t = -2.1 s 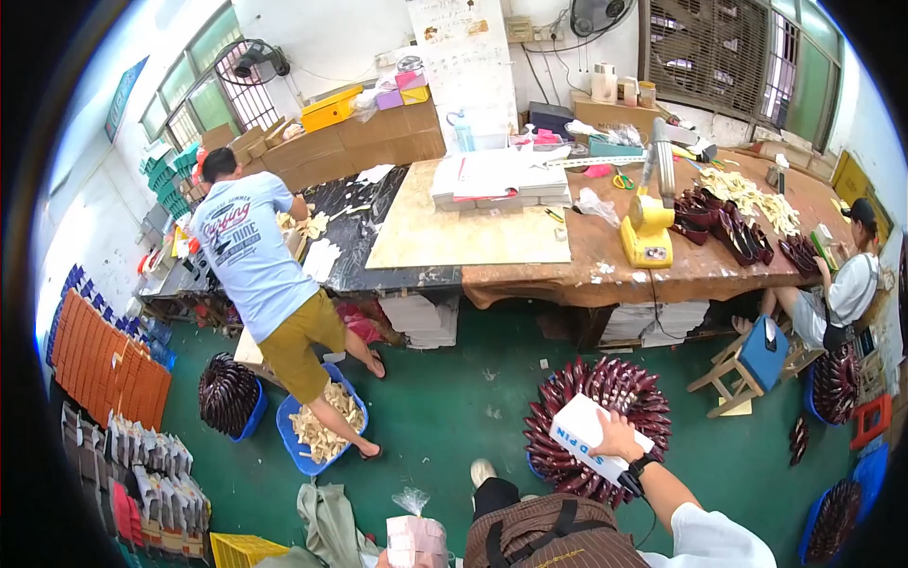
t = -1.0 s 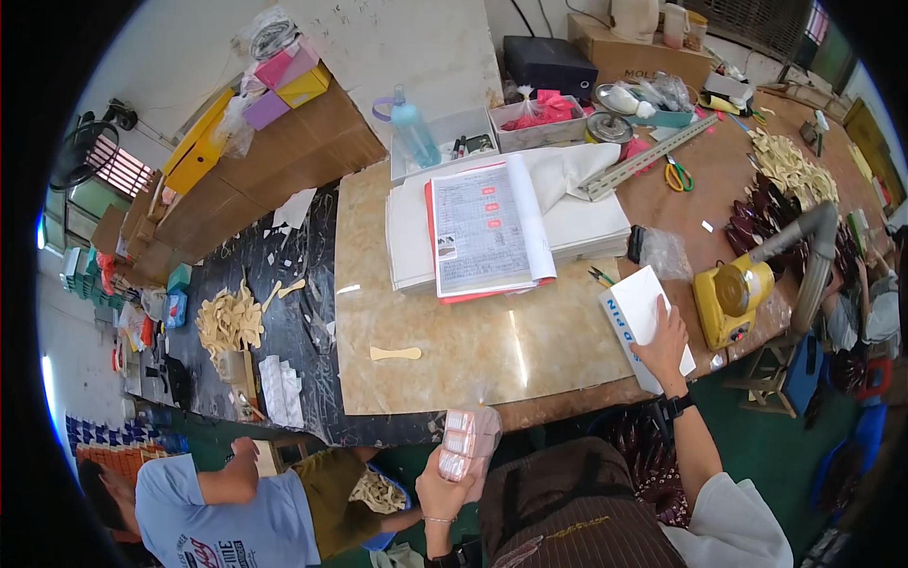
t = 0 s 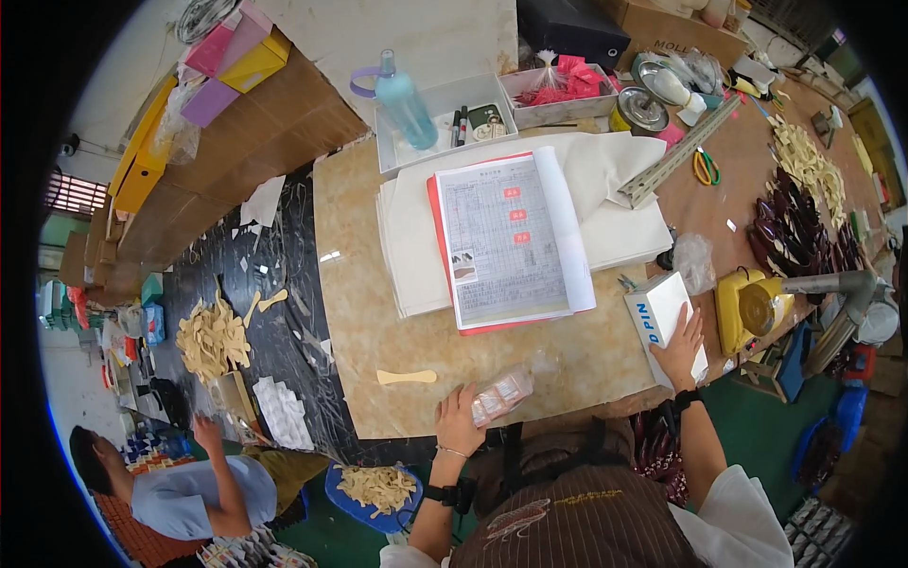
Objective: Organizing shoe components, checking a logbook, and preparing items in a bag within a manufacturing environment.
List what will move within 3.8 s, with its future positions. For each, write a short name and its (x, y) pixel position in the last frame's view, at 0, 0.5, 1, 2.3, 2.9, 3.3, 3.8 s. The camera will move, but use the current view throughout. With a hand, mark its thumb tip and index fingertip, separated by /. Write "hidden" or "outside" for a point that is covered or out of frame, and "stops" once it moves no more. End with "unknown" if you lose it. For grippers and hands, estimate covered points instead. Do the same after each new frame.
clear plastic bag of pink labels: (502, 395) (490, 401) stops
left hand: (483, 420)/(474, 385) (479, 424)/(446, 392) (465, 430)/(447, 408) (464, 422)/(445, 405) stops
right hand: (655, 348)/(688, 305) (654, 345)/(686, 302) (655, 344)/(687, 301) (617, 301)/(643, 269) (561, 257)/(576, 239) (563, 255)/(581, 233) (562, 255)/(581, 232)

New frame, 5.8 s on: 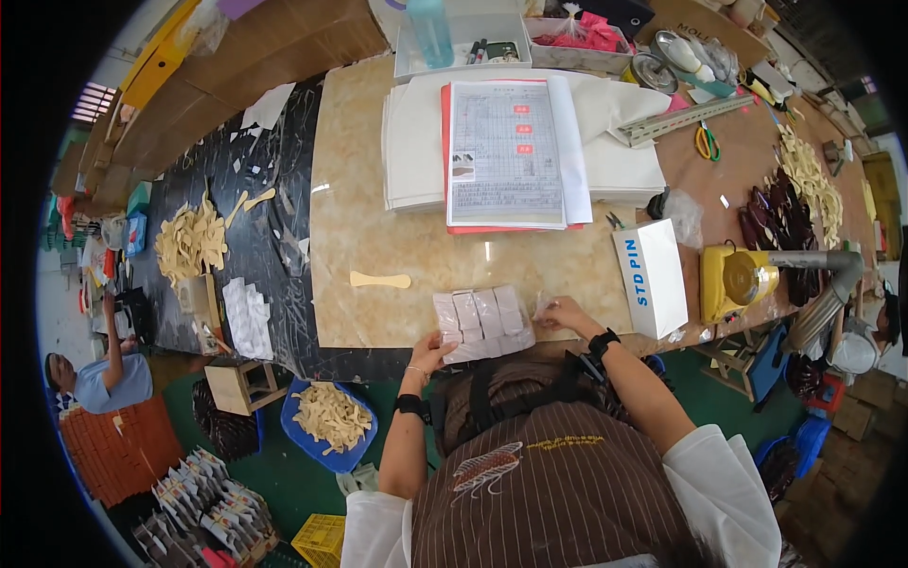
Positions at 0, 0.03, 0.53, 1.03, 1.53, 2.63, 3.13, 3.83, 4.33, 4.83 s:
clear plastic bag of pink labels: (484, 322) (481, 324) (481, 326) (480, 325) (483, 324) (478, 313) (492, 306) (496, 298) stops
left hand: (457, 345)/(447, 333) (455, 346)/(446, 333) (451, 345)/(443, 335) (455, 348)/(436, 333) (462, 347)/(463, 306) (510, 333)/(511, 310) (495, 333)/(498, 320) (487, 324)/(498, 312) (504, 319)/(504, 315) (509, 313)/(505, 309)
right hand: (537, 316)/(538, 316) (536, 316)/(537, 316) (536, 311)/(534, 313) (536, 312)/(535, 314) (535, 311)/(535, 313) (535, 311)/(536, 311) (510, 324)/(508, 320) (515, 320)/(515, 308) (517, 316)/(518, 308) (523, 309)/(523, 302)

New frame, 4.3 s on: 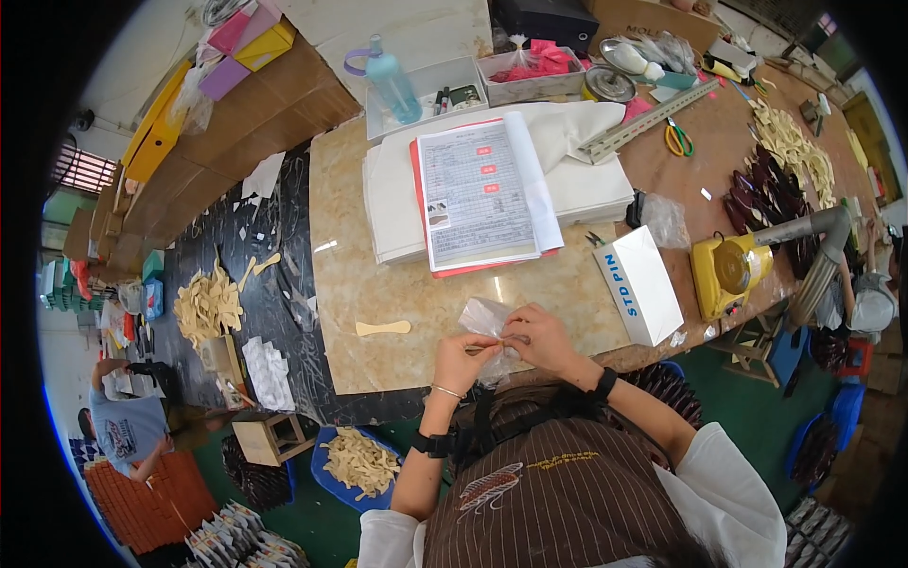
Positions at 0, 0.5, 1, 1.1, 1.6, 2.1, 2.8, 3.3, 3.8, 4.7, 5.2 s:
left hand: (497, 348)/(496, 344) (499, 342)/(496, 338) (503, 347)/(497, 355) (505, 350)/(493, 362) (500, 373)/(483, 378) (479, 335)/(468, 347) (498, 356)/(486, 353) (477, 336)/(468, 346) (480, 339)/(472, 343) (470, 352)/(465, 354) (473, 359)/(468, 354)
right hand: (508, 344)/(507, 336) (512, 337)/(511, 330) (510, 339)/(511, 335) (509, 340)/(511, 336) (508, 338)/(513, 335) (503, 350)/(508, 345) (500, 342)/(497, 336) (489, 342)/(484, 338) (480, 333)/(482, 334) (487, 330)/(488, 333) (486, 327)/(487, 328)

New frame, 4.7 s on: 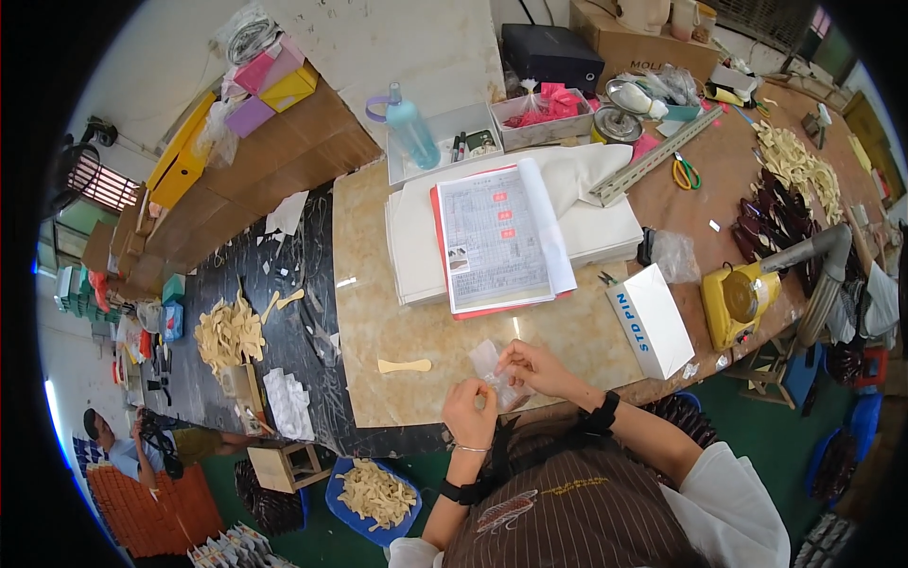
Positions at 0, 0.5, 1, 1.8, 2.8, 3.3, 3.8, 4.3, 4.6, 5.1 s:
left hand: (489, 389)/(484, 391) (491, 395)/(487, 390) (497, 392)/(492, 381) (493, 392)/(496, 387) (508, 410)/(490, 423) (487, 391)/(480, 396) (503, 398)/(495, 399) stops
right hand: (505, 369)/(506, 371) (504, 366)/(505, 366) (500, 370)/(501, 374) (511, 386)/(501, 381) (508, 389)/(510, 384) (505, 385)/(512, 380) (491, 305)/(485, 298) (491, 302)/(494, 299) (499, 299)/(502, 297) (608, 279)/(607, 287)

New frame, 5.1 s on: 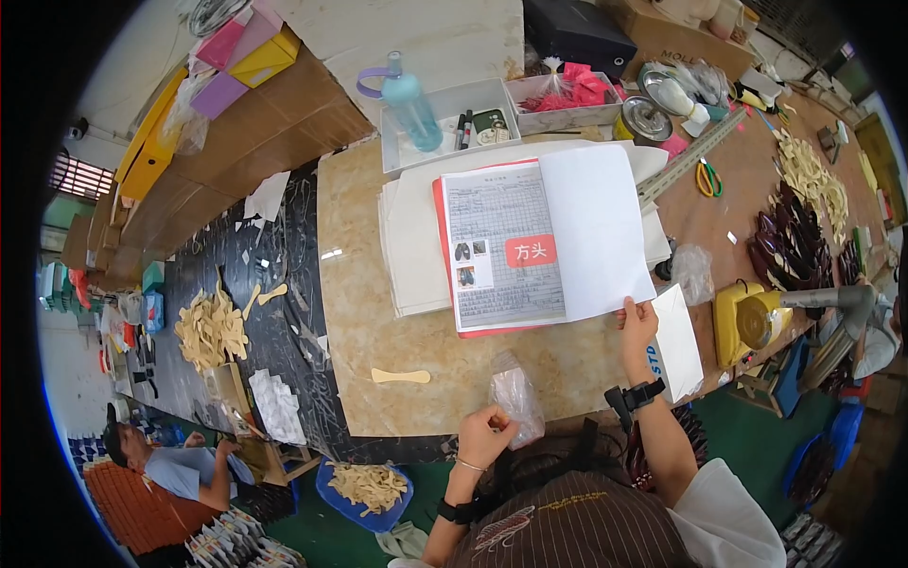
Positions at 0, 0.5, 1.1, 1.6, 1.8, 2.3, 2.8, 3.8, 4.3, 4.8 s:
right hand: (628, 296)/(626, 303) (521, 331)/(516, 315) (499, 328)/(497, 288) (549, 297)/(545, 282) (628, 295)/(634, 279) (493, 324)/(484, 305) (492, 328)/(488, 320) (637, 293)/(639, 300) (542, 316)/(533, 293) (532, 407)/(506, 397)

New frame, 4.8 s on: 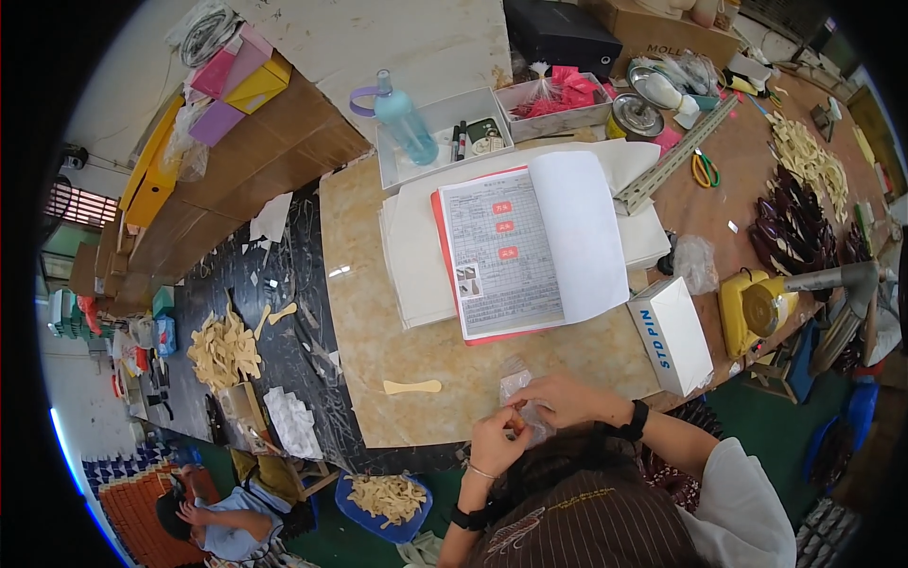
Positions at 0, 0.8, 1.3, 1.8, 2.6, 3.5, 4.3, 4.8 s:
left hand: (529, 426)/(518, 427) (506, 434)/(498, 440) (506, 425)/(501, 426) (517, 444)/(513, 443) (508, 427)/(500, 427) (502, 424)/(506, 417) (506, 435)/(503, 432) (507, 438)/(503, 438)
right hand: (540, 410)/(514, 402) (523, 414)/(525, 409) (516, 424)/(508, 411) (521, 406)/(523, 400) (519, 423)/(501, 399) (522, 428)/(518, 421) (521, 431)/(518, 420) (523, 431)/(513, 426)

